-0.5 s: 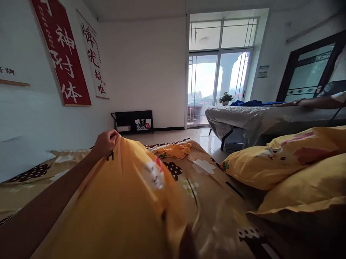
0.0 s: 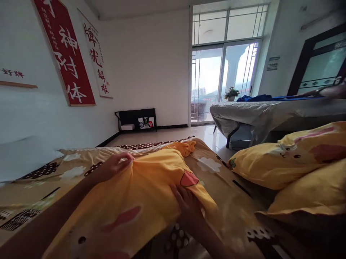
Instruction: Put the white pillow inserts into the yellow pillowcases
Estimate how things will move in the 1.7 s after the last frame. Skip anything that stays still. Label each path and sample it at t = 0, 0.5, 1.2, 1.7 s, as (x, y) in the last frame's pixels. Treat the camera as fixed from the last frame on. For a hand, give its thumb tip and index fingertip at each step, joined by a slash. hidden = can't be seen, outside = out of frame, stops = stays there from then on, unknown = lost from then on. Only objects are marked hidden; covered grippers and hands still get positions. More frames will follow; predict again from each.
yellow bunny pillowcase with white insert: (132, 201) (138, 215) (141, 225) (139, 216)
left hand: (132, 163)/(132, 166) (137, 180)/(138, 185) (112, 193)/(111, 198) (165, 211)/(173, 201)
right hand: (178, 209)/(172, 187) (184, 237)/(173, 228) (223, 226)/(216, 222) (174, 189)/(168, 179)

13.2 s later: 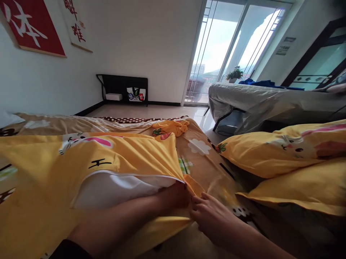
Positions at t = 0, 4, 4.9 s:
yellow bunny pillowcase with white insert: (103, 187) (122, 202) (120, 205)
left hand: (193, 205)/(192, 200) (69, 182)/(66, 176) (54, 181)/(60, 178)
right hand: (197, 221)/(191, 222) (191, 179)/(191, 174) (178, 166)/(178, 164)

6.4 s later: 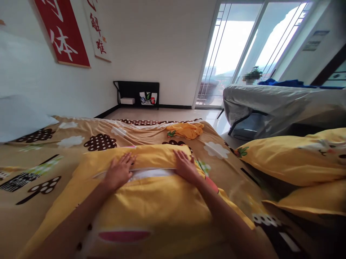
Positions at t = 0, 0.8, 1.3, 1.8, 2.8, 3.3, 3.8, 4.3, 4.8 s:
yellow bunny pillowcase with white insert: (147, 196) (148, 199) (146, 199) (142, 197) (143, 196) (143, 196) (146, 192) (141, 196) (136, 198)
left hand: (128, 171)/(135, 157) (109, 176)/(114, 166) (144, 182)/(141, 186) (138, 182)/(137, 186) (137, 181)/(137, 182) (137, 182)/(137, 182) (135, 183)/(136, 183) (78, 196)/(86, 191) (86, 191)/(93, 188)
right hand: (177, 170)/(174, 153) (186, 173)/(186, 160) (173, 179)/(172, 183) (208, 186)/(204, 175) (229, 212)/(229, 215) (229, 194)/(226, 187) (180, 177)/(183, 177) (189, 175)/(188, 176) (191, 178)/(190, 181)

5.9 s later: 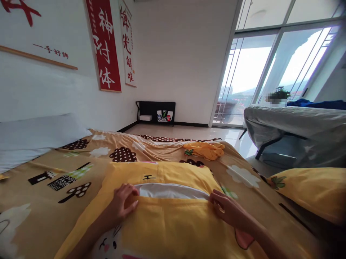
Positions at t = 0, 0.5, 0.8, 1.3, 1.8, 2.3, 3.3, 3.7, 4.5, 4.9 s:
yellow bunny pillowcase with white insert: (162, 212) (165, 209) (166, 208) (166, 208) (166, 209) (167, 208) stops
left hand: (136, 200)/(138, 198) (194, 211)/(195, 203) (208, 208)/(209, 202) (207, 207)/(211, 209) (211, 215)/(210, 218) (216, 218)/(218, 218) (220, 202)/(216, 207) (215, 202)/(217, 202) (216, 200)/(217, 201) (205, 194)/(204, 197)
right hand: (216, 207)/(213, 208) (211, 205)/(213, 212) (216, 206)/(216, 212) (220, 208)/(215, 202) (221, 206)/(219, 209) (222, 207)/(223, 213) (224, 208)/(228, 215) (223, 203)/(218, 198) (219, 202)/(216, 204) (218, 202)/(217, 205)

